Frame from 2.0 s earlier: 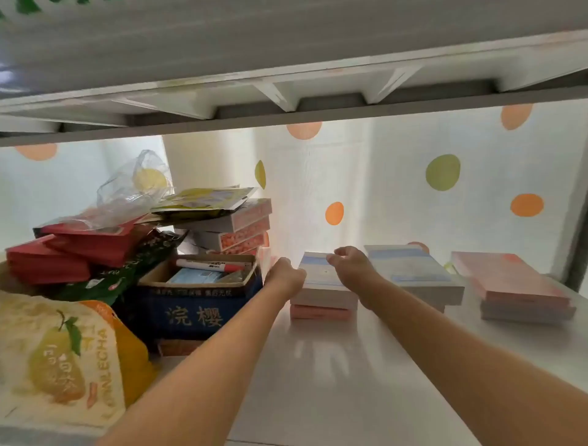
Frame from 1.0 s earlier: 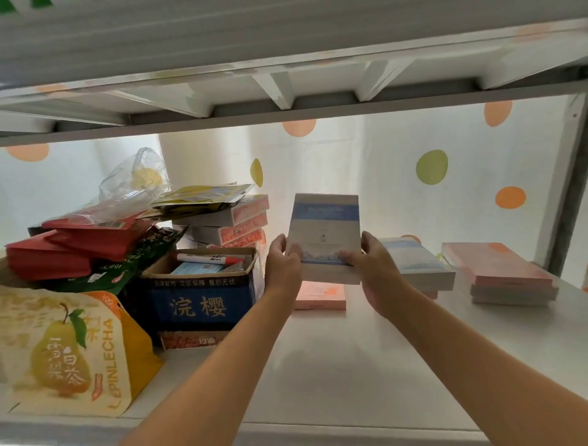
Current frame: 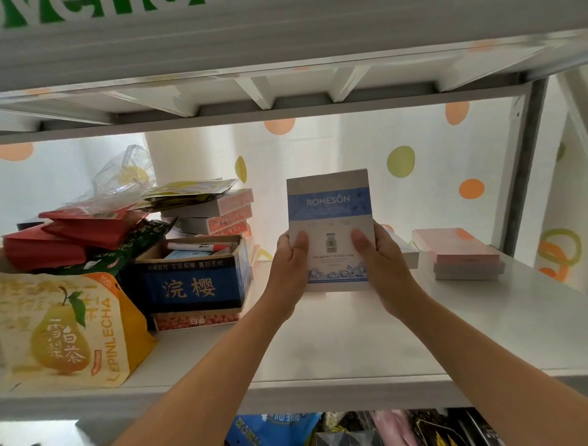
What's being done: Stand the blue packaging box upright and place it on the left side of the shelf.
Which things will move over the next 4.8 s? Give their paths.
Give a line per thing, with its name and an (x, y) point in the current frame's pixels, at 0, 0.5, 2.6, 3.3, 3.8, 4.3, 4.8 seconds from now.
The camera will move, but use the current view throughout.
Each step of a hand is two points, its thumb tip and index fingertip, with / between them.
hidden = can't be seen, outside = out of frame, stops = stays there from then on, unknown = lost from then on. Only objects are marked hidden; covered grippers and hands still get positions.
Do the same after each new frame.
blue and white Romeson box: (331, 230) (326, 232) (298, 323) stops
pink packaging box: hidden hidden (303, 258) (314, 220) (348, 235) (351, 230) (375, 249)
left hand: (300, 227)/(307, 228) (298, 231)/(301, 230) (286, 253)/(280, 251) (303, 218)/(300, 209) (326, 245)/(320, 229) (330, 243)/(323, 226) (358, 253)/(348, 238)
right hand: (354, 227)/(347, 218) (348, 229)/(340, 221) (327, 262)/(315, 249) (349, 231)/(352, 202) (369, 234)/(376, 201) (373, 228)/(380, 194) (407, 244)/(402, 231)

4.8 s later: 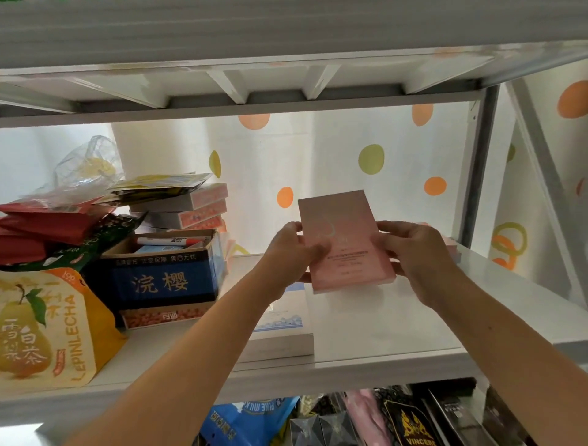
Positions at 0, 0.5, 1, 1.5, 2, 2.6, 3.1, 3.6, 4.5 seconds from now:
pink packaging box: (345, 241) (387, 297) (381, 317) (375, 309) stops
blue and white Romeson box: (345, 241) (345, 241) (345, 241) (345, 241) (349, 237) (357, 199) (314, 222) (298, 222) (266, 240)
left hand: (328, 244)/(319, 231) (372, 296)/(357, 287) (368, 314)/(354, 304) (339, 258)/(340, 259) (336, 240)/(323, 250) (335, 233)/(312, 209) (308, 245)/(294, 220) (292, 245)/(278, 219) (265, 251)/(247, 233)
right hand: (374, 235)/(369, 224) (406, 284)/(404, 282) (394, 305)/(393, 294) (391, 259)/(396, 249) (367, 238)/(366, 246) (374, 227)/(379, 206) (331, 244)/(347, 218) (317, 241)/(332, 217) (286, 248)/(293, 238)

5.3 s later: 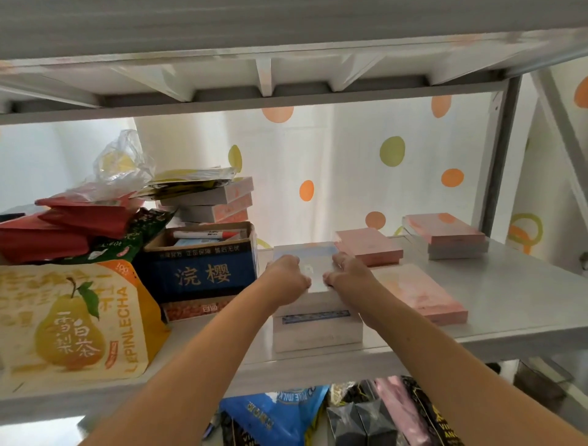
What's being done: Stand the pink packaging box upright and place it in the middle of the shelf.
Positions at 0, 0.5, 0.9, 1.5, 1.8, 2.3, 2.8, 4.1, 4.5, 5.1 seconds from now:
pink packaging box: (368, 245) (368, 245) (368, 245) (379, 235) (407, 202) (431, 192) (422, 186) (412, 284) (413, 289) (413, 289)
left hand: (310, 277)/(302, 268) (347, 231)/(334, 206) (370, 229)/(369, 229) (370, 243)/(367, 241) (390, 205)/(386, 194) (417, 194)/(409, 191) (405, 209)/(398, 200) (399, 284)/(384, 278) (419, 251)/(402, 250) (432, 230)/(425, 224)
right hand: (324, 272)/(330, 255) (356, 244)/(348, 242) (401, 229)/(394, 233) (398, 234)/(387, 234) (425, 202)/(421, 188) (454, 190)/(450, 171) (452, 192)/(449, 180) (432, 282)/(426, 272) (436, 256)/(438, 247) (477, 223)/(476, 214)

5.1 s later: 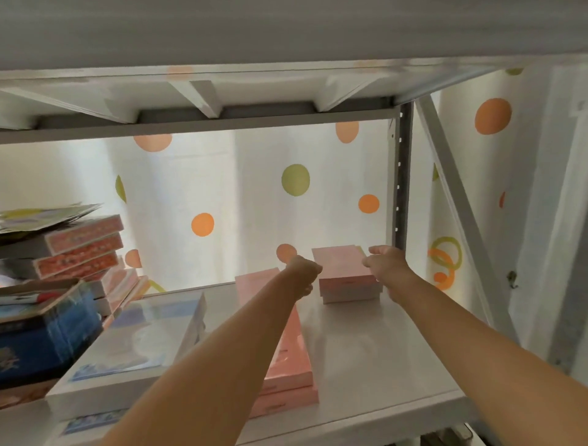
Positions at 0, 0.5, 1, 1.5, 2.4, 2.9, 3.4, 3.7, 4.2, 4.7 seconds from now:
pink packaging box: (343, 265) (324, 258) (293, 226) (284, 223) (267, 263) (280, 323) (280, 343) stops
left hand: (320, 270)/(309, 266) (307, 271)/(308, 266) (271, 238)/(269, 226) (260, 237)/(263, 224) (240, 260)/(240, 251) (259, 306)/(251, 298) (261, 318)/(256, 311) (245, 283)/(244, 280) (252, 273)/(243, 278) (253, 283)/(241, 291)
right hand: (364, 262)/(370, 250) (353, 273)/(352, 257) (324, 234)/(323, 216) (319, 230)/(319, 214) (301, 253)/(297, 247) (310, 304)/(311, 323) (297, 301)/(311, 301) (279, 263)/(282, 268) (270, 259)/(278, 261) (274, 275)/(289, 280)

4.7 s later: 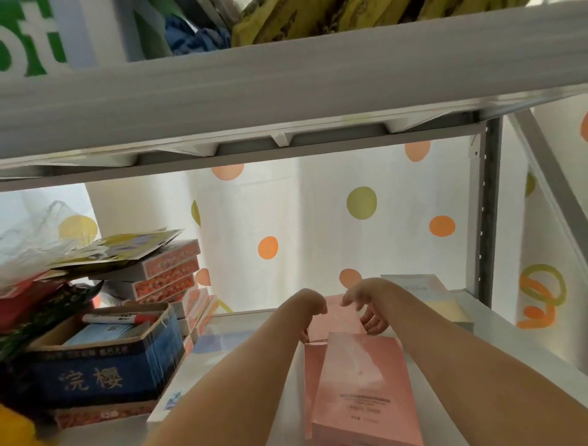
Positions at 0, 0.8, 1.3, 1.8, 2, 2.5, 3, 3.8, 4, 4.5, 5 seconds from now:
pink packaging box: (335, 318) (351, 343) hidden outside (419, 398) (377, 306) (317, 288) (319, 298) (319, 298) (320, 301) (323, 301)
left hand: (322, 314)/(308, 319) (319, 271)/(316, 253) (327, 280)/(326, 256) (361, 258)/(385, 251) (347, 254)/(305, 211) (332, 272)/(333, 260) (300, 282)/(298, 270) (308, 299)/(309, 292) (311, 298)/(309, 291) (306, 297)/(308, 291) (305, 300)/(295, 281)
right hand: (342, 304)/(357, 310) (366, 275)/(358, 250) (390, 275)/(386, 255) (365, 279)/(361, 249) (408, 278)/(397, 253) (385, 261)/(383, 248) (341, 285)/(340, 278) (345, 299)/(339, 290) (340, 295)/(339, 288) (335, 285)/(344, 278) (339, 292)/(346, 278)

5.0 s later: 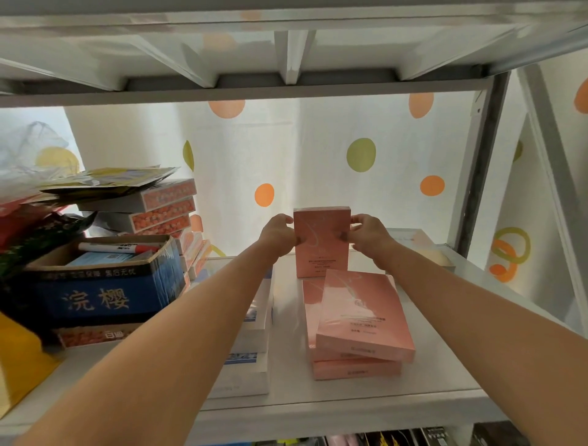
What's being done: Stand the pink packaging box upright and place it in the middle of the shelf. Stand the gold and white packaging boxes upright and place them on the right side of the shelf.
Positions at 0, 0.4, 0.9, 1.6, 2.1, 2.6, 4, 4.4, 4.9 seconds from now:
gold and white box: (421, 249) (421, 249) (421, 249) (416, 249) (429, 213) (472, 217) (494, 339) stops
left hand: (304, 242)/(293, 226) (308, 219)/(289, 203) (413, 196)/(397, 187) (405, 244)/(387, 241) (412, 234)/(398, 221) (437, 217)/(436, 205) (454, 314)/(447, 313) (454, 286)/(437, 289) (401, 232)/(397, 229)
right hand: (336, 236)/(343, 225) (339, 225)/(355, 213) (429, 191)/(439, 185) (422, 242)/(433, 237) (456, 221)/(457, 203) (503, 206)/(503, 186) (513, 330)/(512, 327) (506, 281)/(493, 271) (447, 238)/(448, 243)

